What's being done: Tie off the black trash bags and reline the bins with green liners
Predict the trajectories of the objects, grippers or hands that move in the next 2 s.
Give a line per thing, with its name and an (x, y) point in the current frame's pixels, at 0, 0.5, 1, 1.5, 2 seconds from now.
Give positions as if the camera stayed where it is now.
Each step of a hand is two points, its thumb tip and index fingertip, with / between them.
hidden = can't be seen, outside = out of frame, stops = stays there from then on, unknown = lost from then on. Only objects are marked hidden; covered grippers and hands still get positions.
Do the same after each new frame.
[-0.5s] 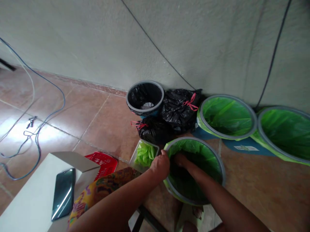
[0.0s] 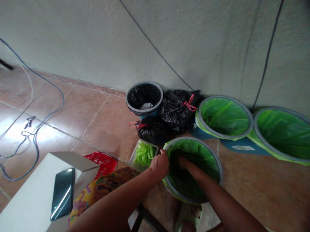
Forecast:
blue bin with green liner: (193, 170) (192, 170) (189, 169) (189, 166) (190, 162)
gray plastic bin ring: (193, 169) (193, 169) (190, 168) (191, 166) (190, 163)
left hand: (163, 164)/(162, 152) (163, 164)/(162, 152) (163, 163)/(163, 154) (166, 145)/(157, 133) (166, 155)/(166, 142)

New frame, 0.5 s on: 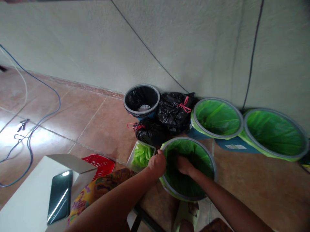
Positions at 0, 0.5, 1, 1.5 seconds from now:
blue bin with green liner: (188, 169) (185, 168) (185, 166) (186, 162)
gray plastic bin ring: (188, 168) (186, 167) (187, 165) (186, 162)
left hand: (160, 164)/(159, 153) (160, 163)/(160, 154) (163, 145)/(155, 134) (163, 155)/(163, 142)
right hand: (177, 162)/(173, 161) (204, 154)/(206, 147) (207, 173)/(210, 173) (206, 152)/(206, 146)

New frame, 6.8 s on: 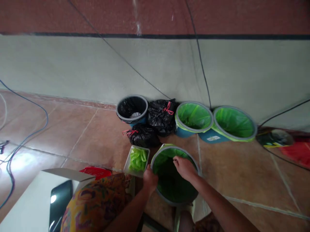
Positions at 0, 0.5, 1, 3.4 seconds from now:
blue bin with green liner: (174, 175) (177, 181) (215, 186) (231, 147)
gray plastic bin ring: (175, 175) (177, 181) (216, 179) (231, 146)
left hand: (157, 173)/(156, 166) (152, 178)/(154, 176) (187, 171)/(185, 171) (123, 125)/(123, 129)
right hand: (176, 163)/(174, 163) (195, 187)/(189, 183) unknown

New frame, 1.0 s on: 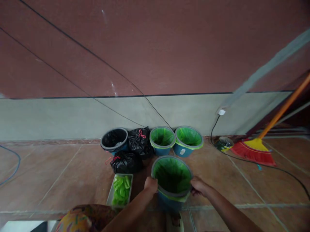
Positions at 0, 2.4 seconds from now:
blue bin with green liner: (171, 181) (176, 152)
gray plastic bin ring: (171, 176) (177, 151)
left hand: (159, 181)/(158, 181) (107, 153)/(107, 157)

